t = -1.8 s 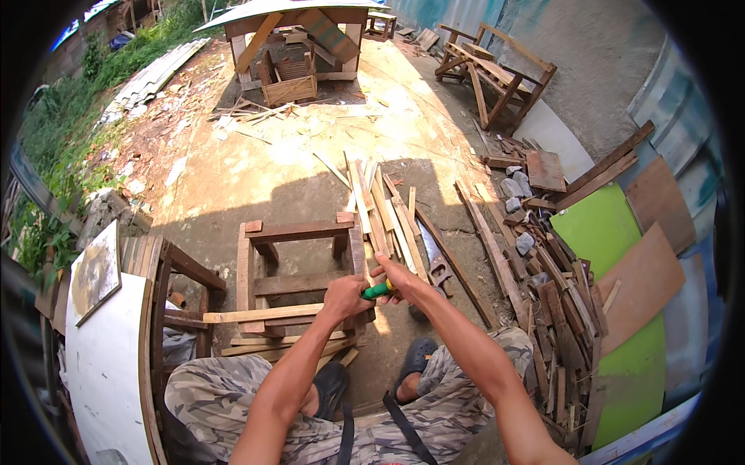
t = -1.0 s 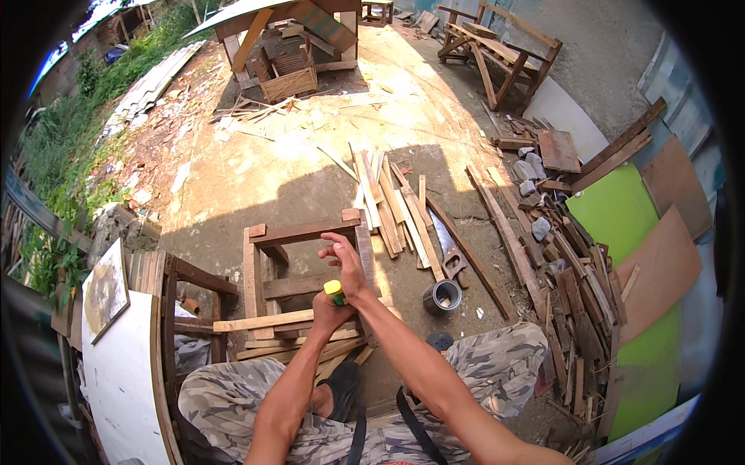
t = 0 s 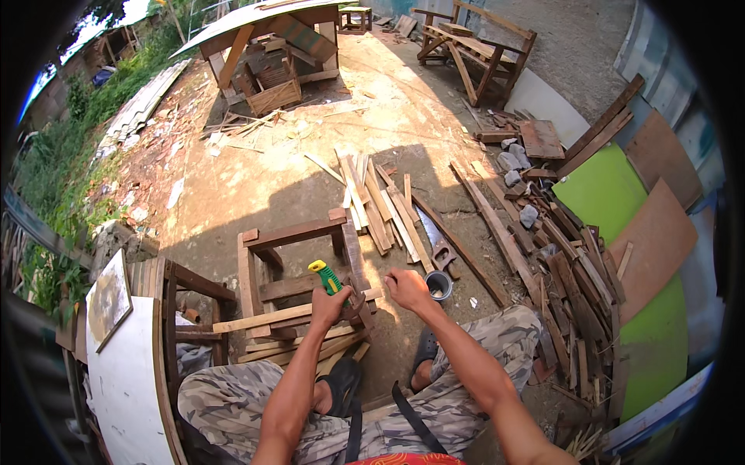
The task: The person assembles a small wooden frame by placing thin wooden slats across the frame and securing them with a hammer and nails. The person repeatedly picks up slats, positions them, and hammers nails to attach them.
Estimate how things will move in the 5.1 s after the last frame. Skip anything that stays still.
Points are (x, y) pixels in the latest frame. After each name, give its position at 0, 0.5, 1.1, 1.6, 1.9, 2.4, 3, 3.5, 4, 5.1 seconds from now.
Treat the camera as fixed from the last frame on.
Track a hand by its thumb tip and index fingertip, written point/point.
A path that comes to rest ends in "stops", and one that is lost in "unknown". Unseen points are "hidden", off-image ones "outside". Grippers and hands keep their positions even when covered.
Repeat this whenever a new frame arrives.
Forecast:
green and yellow claw hammer: (331, 282) (374, 291) (381, 289) (388, 312) (388, 321) (421, 283) (414, 295) (394, 307) (391, 302) (348, 289)
long pale wooden slat: (298, 312) (297, 312) (292, 313) (293, 316) (278, 281) (305, 287) (296, 312) (295, 311) (294, 316) (287, 319)
short brown wood strip: (361, 308) (359, 307) (358, 305) (291, 321) (298, 310) (303, 290) (294, 313) (317, 310) (314, 300) (354, 316)
left hand: (347, 288)/(343, 296) (387, 304)/(369, 308) (365, 290)/(335, 280) (277, 293)/(269, 300) (287, 274)/(269, 283) (306, 303)/(303, 283) (293, 324)/(293, 307) (318, 318)/(314, 305) (321, 302)/(311, 298) (346, 280)/(335, 289)
right hand: (387, 281)/(389, 279) (406, 269)/(401, 274) (376, 292)/(381, 284) (370, 318)/(376, 313) (367, 324)/(372, 321) (403, 271)/(407, 275) (395, 285)/(400, 288) (377, 302)/(383, 300) (373, 293)/(379, 294) (356, 256)/(362, 270)

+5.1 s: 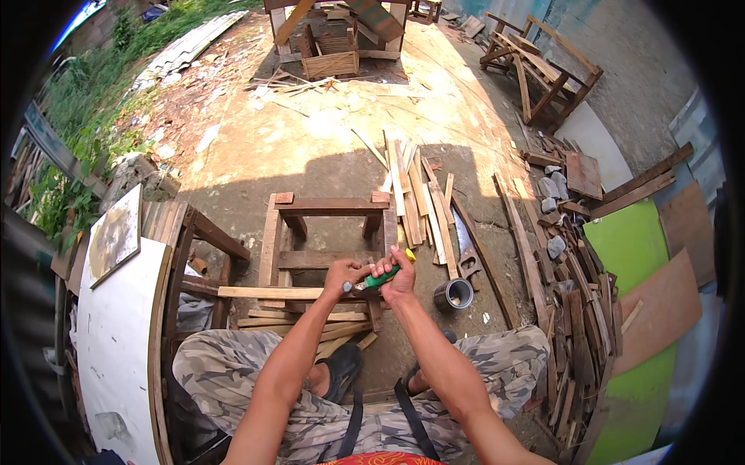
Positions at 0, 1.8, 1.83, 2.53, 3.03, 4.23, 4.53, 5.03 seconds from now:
green and yellow claw hammer: (377, 278) (377, 282) (376, 282) (366, 276) (352, 275) (348, 268) (349, 266) (325, 265)
short brown wood strip: (372, 305) (366, 307) (366, 308) (362, 303) (372, 305) (372, 302) (372, 301) (398, 270)
left hand: (373, 267)/(359, 273) (373, 290)/(372, 280) (373, 291)/(372, 280) (366, 287)/(362, 275) (365, 285)/(357, 288) (363, 281)/(355, 285) (364, 279)/(354, 282) (340, 278)/(332, 284)
right hand: (394, 245)/(396, 262) (439, 230)/(410, 220) (447, 231)/(420, 219) (413, 218)/(397, 205) (378, 226)/(365, 215) (467, 281)/(468, 279) (405, 299)/(410, 308) (383, 297)/(389, 302)

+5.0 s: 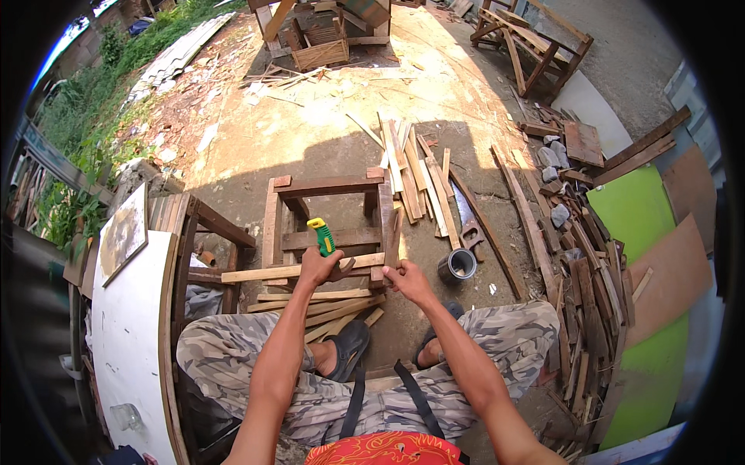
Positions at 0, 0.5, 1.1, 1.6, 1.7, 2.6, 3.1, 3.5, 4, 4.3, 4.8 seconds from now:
green and yellow claw hammer: (325, 243) (332, 291) (334, 314) (343, 321) (345, 324) (360, 321) (337, 256) (332, 260) (334, 259) (335, 253) (334, 251)
long pale wooden slat: (303, 270) (310, 288) (329, 297) (342, 303) (343, 303) (326, 293) hidden hidden hidden hidden hidden
short brown wood strip: (395, 241) (417, 231) (423, 254) (403, 283) (401, 290) (396, 335) stops
thin pale wooden slat: (445, 203) (445, 203) (445, 203) (445, 203) (445, 203) (445, 203) (445, 203) (440, 188) (440, 196) (443, 178) (440, 164)
left hand: (340, 254)/(333, 261) (339, 294)/(332, 293) (337, 326)/(329, 317) (346, 334)/(336, 323) (344, 338)/(338, 326) (356, 329)/(354, 319) (354, 260)/(343, 270) (349, 264)/(340, 276) (350, 264)/(342, 276) (352, 259)/(342, 271) (350, 256)/(340, 269)
right hand: (384, 269)/(391, 275) (405, 244)/(407, 255) (410, 265)/(414, 277) (394, 298)/(405, 308) (395, 305)/(406, 315) (404, 311)/(412, 318) (414, 269)/(418, 274) (438, 235)/(444, 233) (445, 223)/(444, 224) (457, 227)/(458, 222) (443, 244)/(448, 227)

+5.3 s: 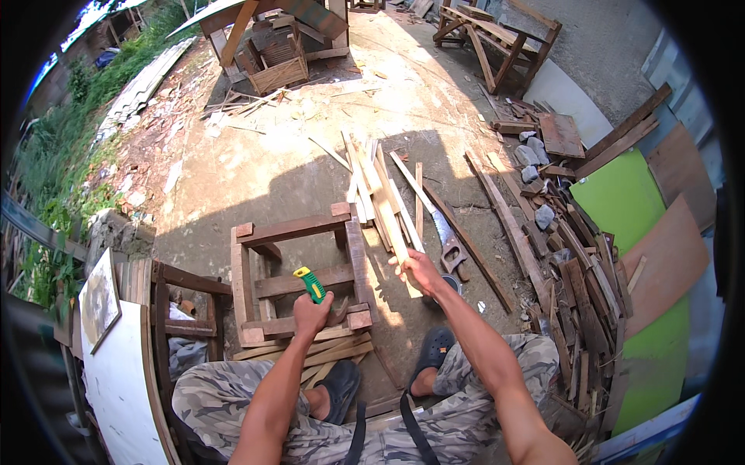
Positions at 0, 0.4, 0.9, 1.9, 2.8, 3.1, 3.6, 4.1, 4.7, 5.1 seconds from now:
green and yellow claw hammer: (314, 288) (320, 282) (311, 284) (255, 272) (294, 289) (322, 288) (334, 304) stops
wide wooden slat: (389, 223) (352, 247) (310, 280) (269, 333) (390, 259) (377, 227) (364, 228) (346, 209) stops
left hand: (331, 293)/(321, 305) (336, 289)/(326, 298) (327, 285)/(329, 292) (270, 258)/(274, 248) (304, 276)/(310, 289) (332, 292)/(315, 296) (341, 308)/(328, 306) (339, 317)/(327, 312) stops
right hand: (402, 264)/(393, 251) (409, 269)/(392, 276) (401, 315)/(413, 298) (384, 340)/(386, 320) (406, 307)/(407, 302) (395, 299)/(395, 295) (367, 254)/(366, 249) (423, 248)/(424, 247) (407, 244)/(408, 240) (410, 255)/(420, 245)

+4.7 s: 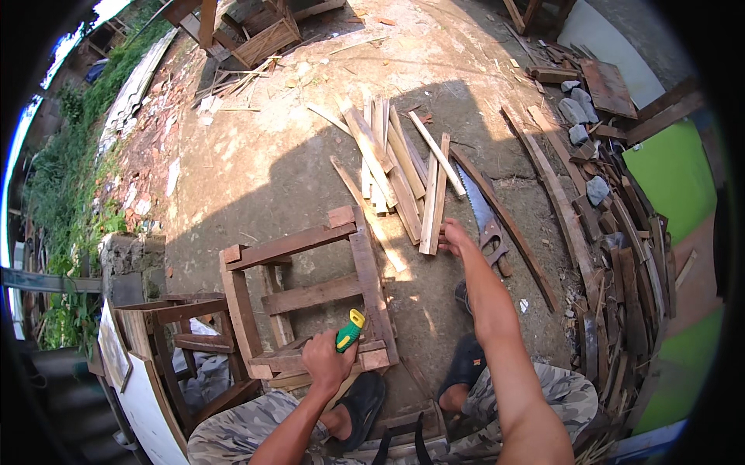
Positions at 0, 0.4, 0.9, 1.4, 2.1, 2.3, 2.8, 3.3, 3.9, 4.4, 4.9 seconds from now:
green and yellow claw hammer: (347, 335) (349, 332) (353, 317) (314, 328) (343, 352) (337, 348) (326, 333) (358, 357) (417, 389) (458, 343) (436, 338)
tan wooden slat: (440, 193) (445, 189) (486, 222) (329, 332) (316, 367) (302, 371) (296, 354) (300, 354) (303, 346) (304, 345) (291, 342)
left hand: (354, 341)/(341, 336) (354, 338)/(341, 332) (359, 324)/(344, 317) (329, 326)/(319, 327) (347, 359)/(340, 336) (341, 354)/(331, 336) (319, 344)/(317, 329) (350, 360)/(360, 340) (415, 390)/(429, 369) (354, 345)/(350, 323) (339, 333)/(332, 320)
right hand: (438, 226)/(439, 220) (442, 240)/(453, 225) (506, 242)/(513, 233) (431, 323)/(432, 317) (396, 312)/(407, 322) (389, 302)/(392, 315) (401, 324)/(403, 311) (387, 356)/(383, 363) (410, 414)/(420, 385) (455, 357)/(457, 343) (428, 341)/(433, 341)

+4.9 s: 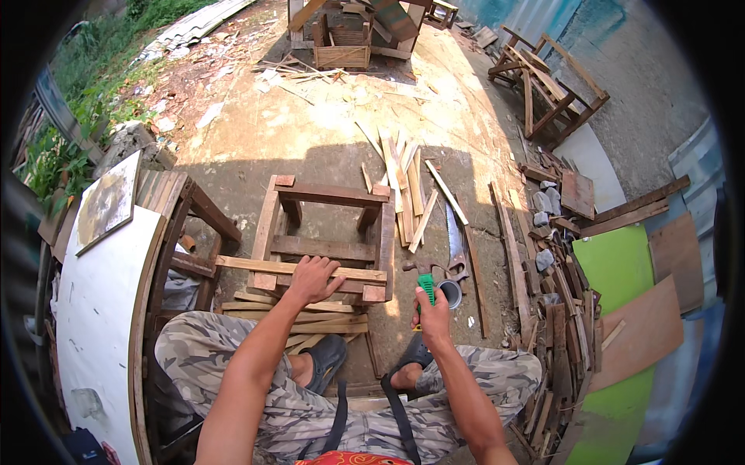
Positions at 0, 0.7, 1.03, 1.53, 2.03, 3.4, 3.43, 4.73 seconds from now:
green and yellow claw hammer: (425, 291) (403, 291) (408, 298) (420, 291) (400, 297) (394, 300) (394, 299) (420, 297)
left hand: (341, 277)/(337, 267) (344, 278)/(340, 270) (343, 278)/(339, 269) (342, 279)/(338, 270) (341, 278)/(338, 269) (341, 277)/(338, 267) (341, 278)/(338, 268) (259, 244)/(249, 260)
right hand: (420, 290)/(421, 295) (400, 286)/(399, 291) (404, 295)/(400, 300) (404, 294)/(411, 290) (393, 298)/(402, 287) (384, 301)/(392, 290) (383, 302)/(391, 290) (411, 299)/(412, 303)

